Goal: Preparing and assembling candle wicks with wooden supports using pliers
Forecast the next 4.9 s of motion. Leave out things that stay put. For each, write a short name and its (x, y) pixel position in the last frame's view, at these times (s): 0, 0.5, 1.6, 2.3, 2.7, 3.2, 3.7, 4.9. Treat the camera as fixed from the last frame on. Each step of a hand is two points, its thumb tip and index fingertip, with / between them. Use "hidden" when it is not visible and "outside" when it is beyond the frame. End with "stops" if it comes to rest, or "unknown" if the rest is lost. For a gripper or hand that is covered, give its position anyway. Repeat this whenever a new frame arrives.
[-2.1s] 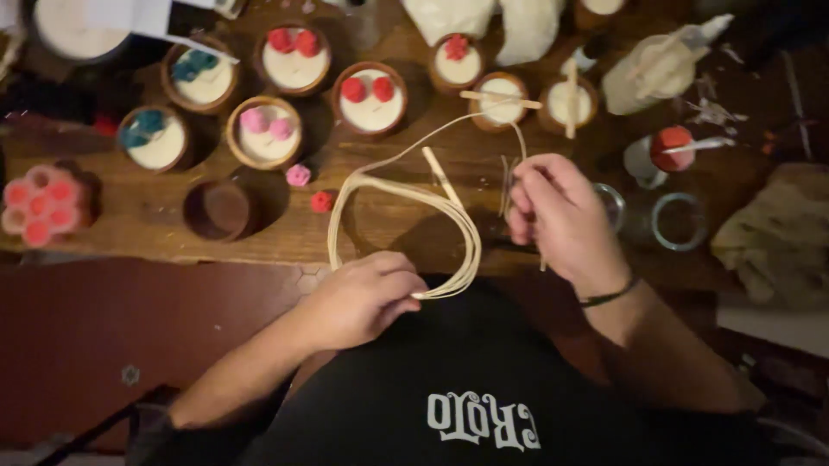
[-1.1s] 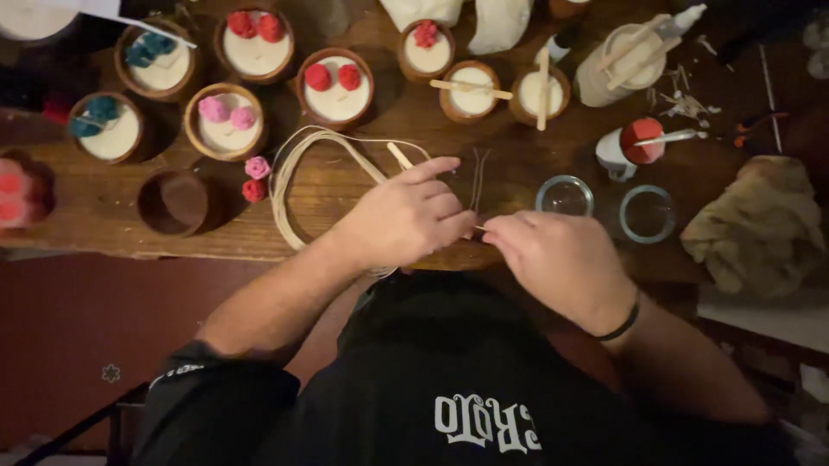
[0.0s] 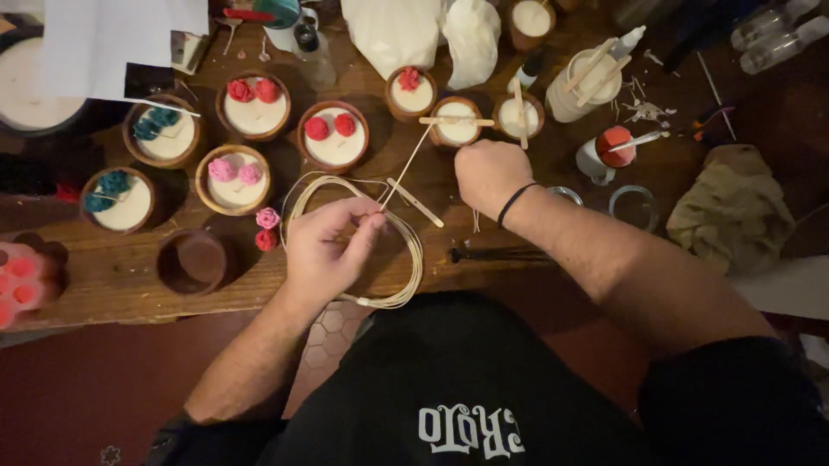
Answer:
coil of cream wick string: (355, 241) (349, 243) (349, 246) (346, 254) (340, 255) (320, 258) (304, 263) (345, 246)
black wick trimmer: (505, 254) (505, 254) (505, 254) (505, 254) (508, 252) (509, 266) (515, 236) (549, 318)
short wick piece: (473, 217) (434, 175) (427, 161) (392, 130) (391, 124) (407, 140) (435, 159) (464, 190)
left hand: (381, 218)/(384, 211) (399, 214)/(398, 213) (427, 182)/(433, 173) (397, 155)/(397, 168) (401, 142)/(399, 152) (415, 167)/(406, 176) (427, 186)/(430, 194) (432, 184)/(431, 191)
right hand: (464, 172)/(479, 179) (434, 150)/(430, 126) (423, 146)/(420, 141) (546, 273)/(540, 253) (564, 273)/(538, 246) (558, 297)/(539, 279) (577, 267)/(550, 241) (607, 328)/(585, 314)

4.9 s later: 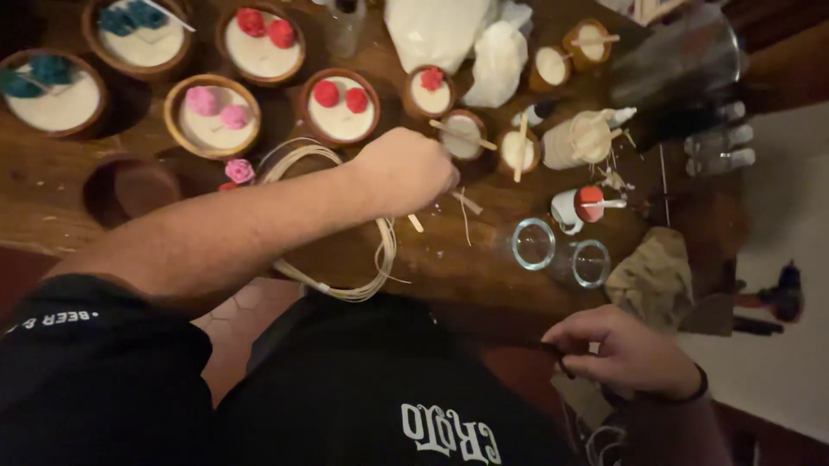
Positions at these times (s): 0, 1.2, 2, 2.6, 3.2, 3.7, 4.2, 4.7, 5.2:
coil of cream wick string: (326, 223) (331, 217) (330, 217) (342, 218) stops
black wick trimmer: (512, 342) (460, 273) (435, 229) (453, 184) (536, 142) (542, 127) (505, 107) (511, 107) (534, 109)
short wick piece: (464, 201) hidden hidden hidden (462, 164) stops
left hand: (434, 186)/(429, 192) (410, 273)/(397, 274) (431, 261)/(416, 254) (448, 226)/(441, 204) (453, 177)/(456, 183) (442, 183)/(448, 180) (458, 181)/(461, 166) (461, 179)/(458, 167) (454, 181)/(455, 167)
right hand: (559, 361)/(542, 344) (460, 308)/(468, 279) (447, 255)/(471, 234) (476, 220)/(499, 199) (480, 175)/(510, 165) (482, 159)/(509, 156) (469, 165)/(503, 150) (470, 165)/(500, 153) (485, 157)/(518, 145)

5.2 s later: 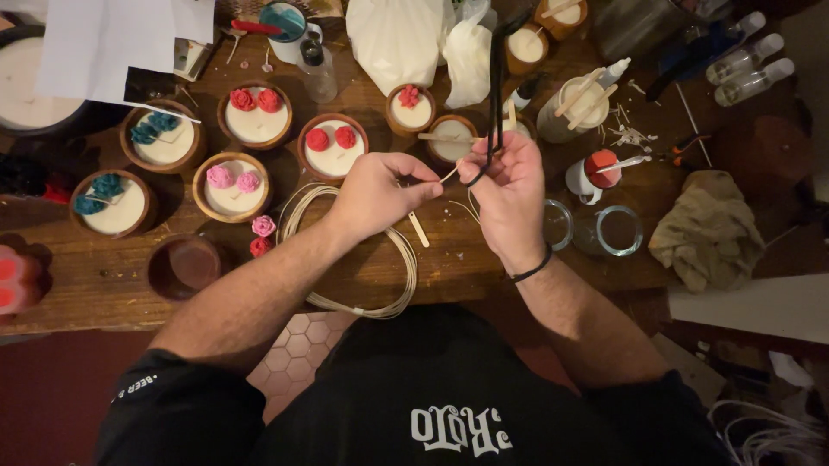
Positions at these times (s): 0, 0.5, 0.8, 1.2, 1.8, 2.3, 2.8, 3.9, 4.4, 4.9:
black wick trimmer: (495, 104) (495, 102) (492, 102) (496, 92) (476, 244) (473, 216) (477, 213) (475, 198) (481, 242) (586, 311)
short wick piece: (448, 176) (448, 175) (448, 174) (453, 172) (429, 140) (432, 141) (428, 135) (427, 125) (413, 118) (363, 265)
short wick piece: hidden hidden hidden hidden hidden hidden hidden hidden (412, 125) (363, 268)
left hand: (440, 191)/(439, 178) (437, 190)/(438, 179) (438, 190)/(438, 179) (438, 198)/(444, 188) (427, 168)/(427, 164) (430, 170)/(427, 165) (424, 162)/(425, 161) (430, 147)/(424, 149) (422, 139)/(416, 144) (357, 296)/(365, 287)
right hand: (462, 161)/(491, 141) (463, 161)/(491, 140) (460, 163)/(490, 141) (468, 148)/(498, 125) (521, 285)/(510, 242) (513, 260)/(513, 211) (512, 259)/(514, 202) (507, 246)/(511, 198) (516, 278)/(514, 251) (596, 325)/(595, 307)

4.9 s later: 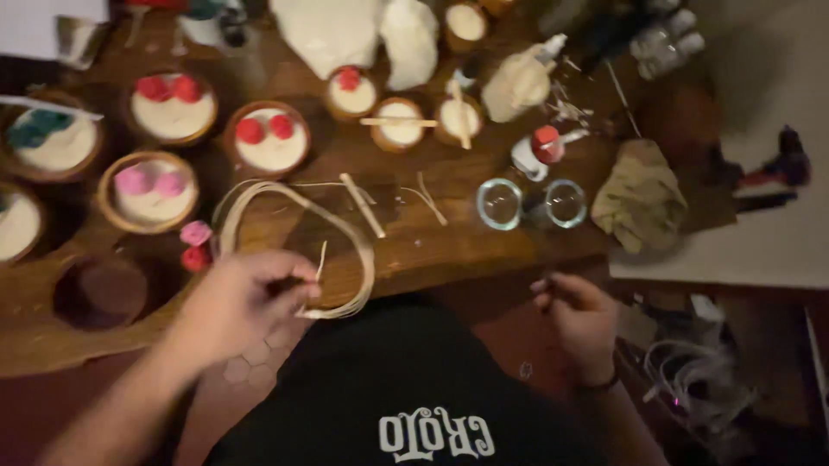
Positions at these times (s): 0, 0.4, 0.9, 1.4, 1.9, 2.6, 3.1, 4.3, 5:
coil of cream wick string: (295, 249) (295, 249) (295, 249) (295, 249) (304, 261) (286, 313) (272, 408) outside outside
black wick trimmer: (544, 282) (632, 202) (586, 187) (586, 182) hidden hidden hidden hidden hidden
short wick piece: (320, 263) (395, 259) (401, 198) (408, 212) stops
short wick piece: (320, 267) (394, 263) (404, 199) (413, 210) stops
left hand: (316, 296)/(324, 286) (398, 291)/(390, 274) (417, 218)/(408, 220) (390, 293)/(383, 284) (320, 327)/(326, 314) (261, 389)/(269, 368) outside outside outside/(231, 465)
right hand: (554, 294)/(552, 277) (619, 249)/(625, 240) (593, 219)/(600, 216) (592, 224)/(595, 214) (535, 284)/(531, 275) (350, 250)/(345, 256) (294, 410)/(274, 398) outside outside/(382, 457)

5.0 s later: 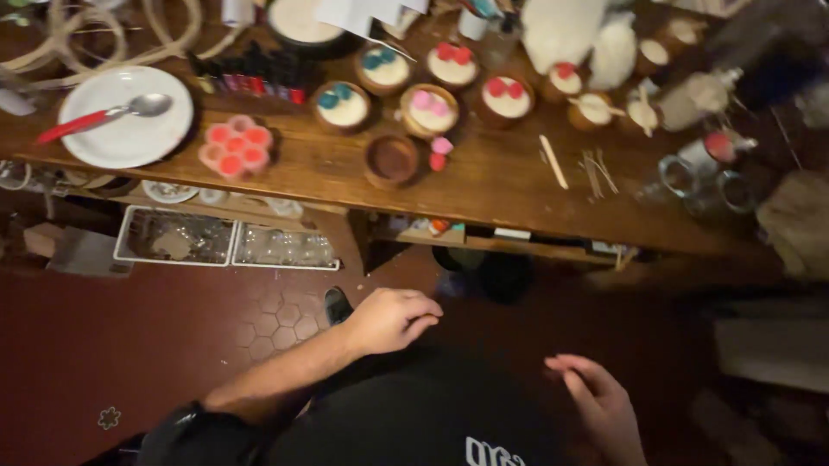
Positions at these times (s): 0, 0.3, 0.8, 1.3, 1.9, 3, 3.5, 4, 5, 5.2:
white cut paper sheet: (356, 13) (356, 13) (356, 13) outside outside outside stops
small clear plastic bag: hidden hidden hidden hidden (371, 33) (371, 33) (371, 36) (363, 16) outside outside
left hand: (434, 318)/(438, 314) (508, 325)/(510, 321) (390, 91)/(387, 89) (353, 40)/(351, 37) outside (364, 55)/(379, 40) (355, 55)/(357, 57) (375, 38)/(371, 51) outside outside
right hand: (566, 371)/(552, 360) (628, 422)/(619, 414) (627, 307)/(619, 301) (599, 233)/(591, 224) (590, 240)/(580, 220) (582, 219)/(579, 206) (581, 224)/(579, 208) (584, 208)/(581, 194) (579, 213)/(577, 198) (577, 209)/(574, 195)

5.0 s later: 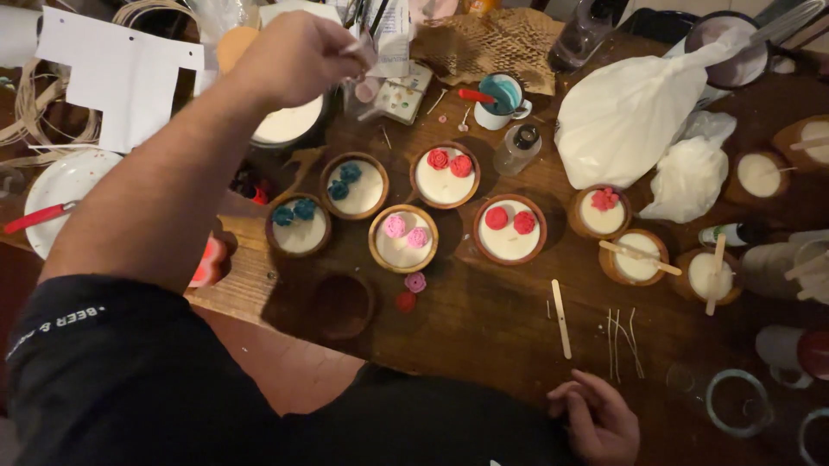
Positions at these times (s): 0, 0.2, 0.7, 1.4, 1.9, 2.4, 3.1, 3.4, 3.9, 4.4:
small clear plastic bag: (363, 78) (363, 78) (487, 382) (498, 360) (500, 312) (445, 295) stops
small metal wick tab: hidden hidden hidden hidden hidden (426, 376) (486, 358) (511, 350) (552, 338) (552, 338)
left hand: (361, 70)/(364, 69) (354, 63)/(367, 67) (468, 389)/(477, 384) (457, 376)/(455, 368) (418, 357)/(422, 350) (426, 370)/(443, 357) (535, 369)/(539, 353) (537, 356)/(541, 337) (608, 439)/(630, 436) (646, 448)/(656, 455)
right hand: (571, 394)/(575, 372) (569, 391)/(570, 369) (564, 454)/(550, 394) (556, 390)/(555, 374) (511, 371)/(507, 355) (441, 379)/(445, 352) (569, 392)/(570, 384) (584, 406)/(582, 399) (625, 441)/(630, 416) outside

